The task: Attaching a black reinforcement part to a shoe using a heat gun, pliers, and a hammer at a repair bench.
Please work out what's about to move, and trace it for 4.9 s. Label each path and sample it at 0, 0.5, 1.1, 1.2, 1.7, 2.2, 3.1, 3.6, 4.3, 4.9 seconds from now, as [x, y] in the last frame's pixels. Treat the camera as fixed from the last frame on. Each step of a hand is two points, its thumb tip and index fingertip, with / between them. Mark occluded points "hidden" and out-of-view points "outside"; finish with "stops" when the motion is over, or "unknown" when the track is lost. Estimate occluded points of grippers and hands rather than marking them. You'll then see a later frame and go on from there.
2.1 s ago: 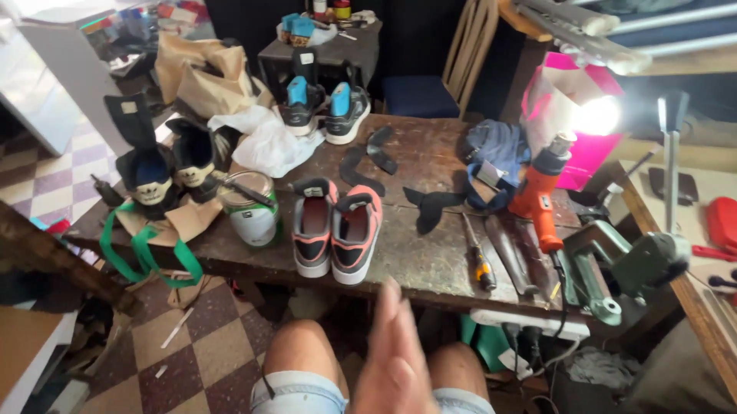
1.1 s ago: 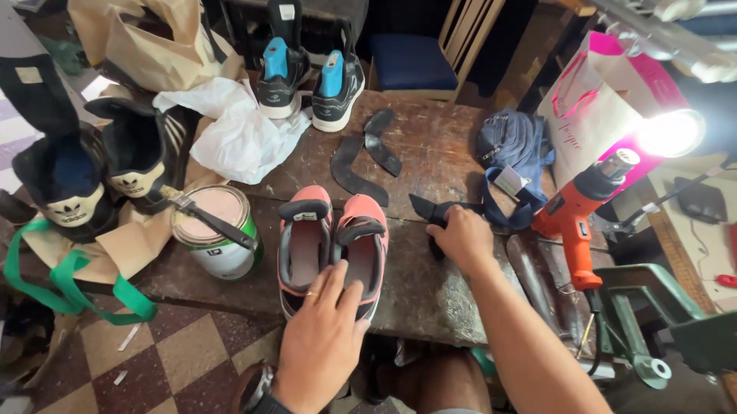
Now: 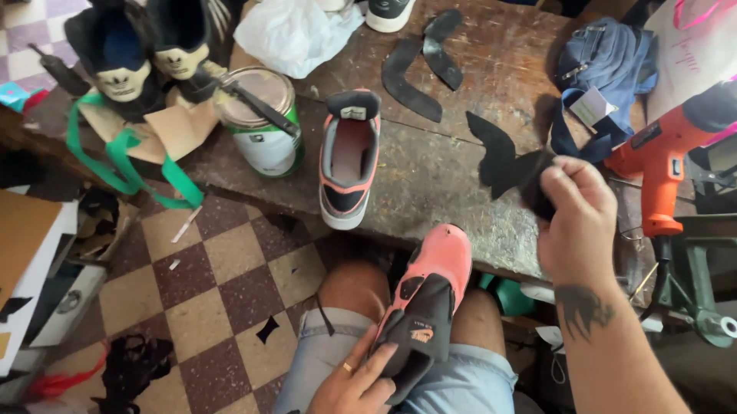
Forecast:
pink and grey Nike sneaker: [421, 310] [446, 312] [459, 325] [459, 334] [454, 341] [454, 347] [478, 337] stops
wide black toe patch: [532, 181] [488, 240] [521, 260] [509, 265] [498, 269] [490, 268] [481, 272] [476, 271] [461, 258] [455, 260]
left hand: [389, 385]/[387, 388] [411, 359]/[408, 359] [438, 306]/[418, 247] [443, 311]/[423, 253] [440, 302]/[432, 257] [454, 268]/[453, 252] [453, 270]/[447, 254] [435, 269]/[433, 264] [410, 252]/[411, 255] [404, 255]/[404, 257]
right hand: [547, 175]/[548, 171] [529, 249]/[502, 234] [568, 276]/[537, 252] [555, 278]/[521, 258] [530, 276]/[515, 273] [512, 274]/[515, 267] [498, 283]/[482, 280] [488, 278]/[487, 290] [480, 258]/[479, 276] [472, 265]/[474, 276]

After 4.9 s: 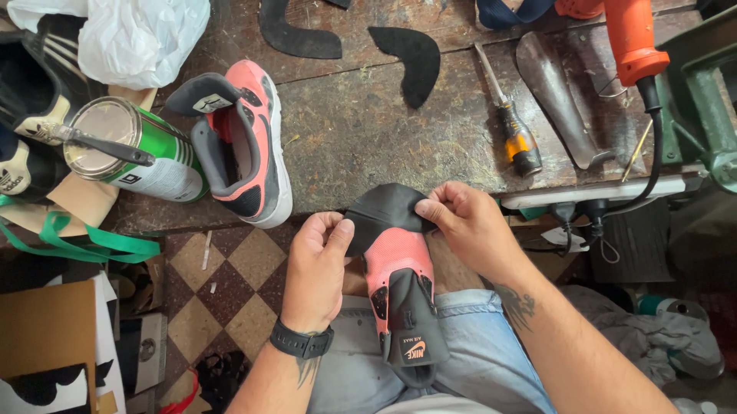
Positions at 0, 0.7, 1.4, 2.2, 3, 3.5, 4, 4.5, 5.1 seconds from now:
pink and grey Nike sneaker: [403, 299] [403, 299] [403, 299] [386, 335] [389, 413] outside outside outside outside
wide black toe patch: [388, 210] [384, 212] [400, 221] [411, 242] [405, 275] [360, 324] [327, 286] [334, 291] [342, 283]
left hand: [343, 223]/[346, 224] [348, 223]/[346, 224] [376, 237]/[367, 223] [400, 256]/[412, 223] [345, 341]/[391, 282] [344, 347]/[393, 301] [316, 303]/[345, 309] [298, 330]/[307, 290] [310, 324]/[313, 284]
right hand: [423, 203]/[431, 212] [419, 213]/[420, 210] [436, 225]/[435, 211] [446, 230]/[443, 223] [452, 257]/[447, 246] [408, 281]/[389, 287] [406, 296]/[417, 274] [414, 288]/[424, 264] [416, 286]/[417, 258]

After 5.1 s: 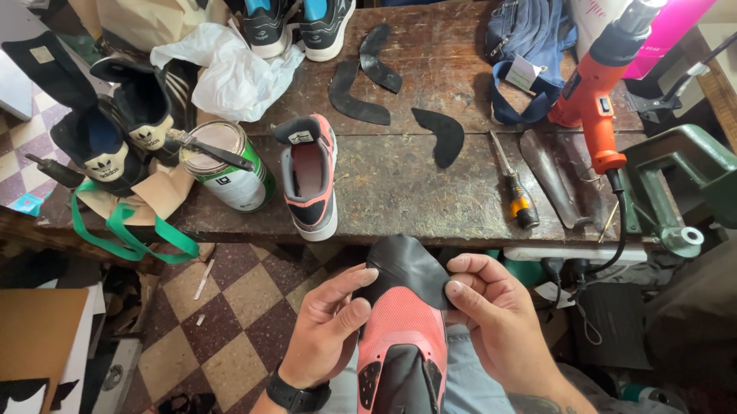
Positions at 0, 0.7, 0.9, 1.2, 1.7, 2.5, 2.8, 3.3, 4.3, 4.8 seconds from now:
pink and grey Nike sneaker: [403, 351] [406, 332] [410, 327] [411, 311] [430, 313] [437, 322] [431, 313] [407, 294] [423, 258] [410, 187]
pink and grey Nike sneaker: [309, 177] [309, 177] [309, 177] [309, 177] [309, 177] [309, 177] [309, 177] [309, 177] [309, 177] [327, 199]
wide black toe patch: [405, 267] [454, 237] [501, 155] [452, 148] stops
left hand: [366, 305]/[370, 276] [377, 343]/[388, 277] [387, 334]/[384, 272] [403, 313]/[383, 254] [411, 317]/[416, 267] [401, 245]/[422, 229] [384, 242]/[415, 223] [421, 289]/[390, 226] [419, 208]/[386, 197] [337, 264]/[314, 265]
right hand: [454, 286]/[452, 268] [510, 227]/[511, 217] [509, 159]/[509, 157] [486, 209]/[483, 186] [414, 329]/[428, 249] [435, 275]/[429, 282] [466, 288]/[432, 246] [410, 317]/[436, 270] [433, 315]/[459, 234] [431, 180]/[438, 194]

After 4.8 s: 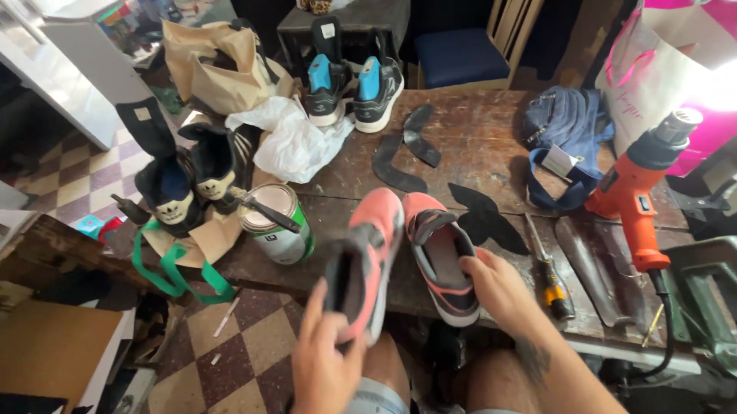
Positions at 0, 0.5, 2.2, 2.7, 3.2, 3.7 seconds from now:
pink and grey Nike sneaker: [441, 258] [502, 117] stops
pink and grey Nike sneaker: [363, 267] [353, 313] [463, 109] stops
black sneaker with blue insert: [377, 93] [377, 93] [379, 71] [422, 200] [398, 349] [412, 324]
left hand: [366, 334]/[344, 333] [343, 393]/[332, 376] [375, 71]/[360, 75] [391, 190]/[377, 177] unknown
right hand: [466, 262]/[471, 277] [449, 309]/[460, 263] unknown

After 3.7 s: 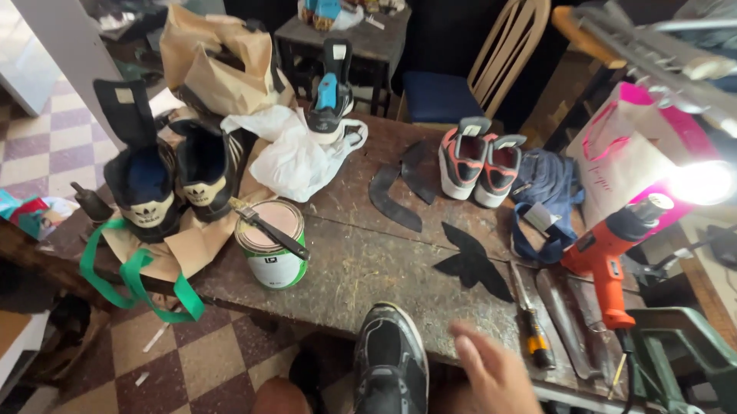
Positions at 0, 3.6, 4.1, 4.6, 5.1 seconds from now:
long curved black strip: [386, 204] [472, 250] [467, 240] [422, 260] [433, 250]
black sneaker with blue insert: [389, 362] [413, 368] [422, 330] stops
left hand: [298, 395]/[290, 400] outside/[390, 359] [407, 310]/[381, 259] [419, 243]/[433, 248] [408, 250]/[418, 243]
right hand: [457, 343]/[449, 328] [477, 256]/[494, 248] [482, 246]/[504, 235] [480, 253]/[494, 213] [453, 265]/[451, 249]

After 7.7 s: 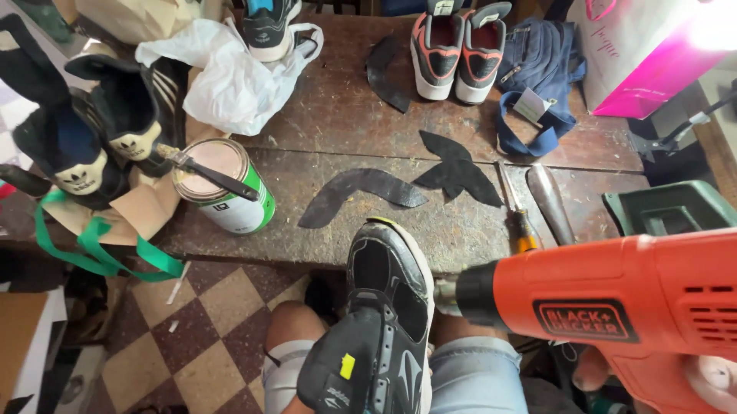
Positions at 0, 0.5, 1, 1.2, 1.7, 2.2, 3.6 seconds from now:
black sneaker with blue insert: hidden hidden [380, 328] [392, 335] [391, 358] [376, 342] [345, 331]
orange heat gun: hidden hidden [632, 283] [625, 250] [573, 274] [498, 187] [353, 161]

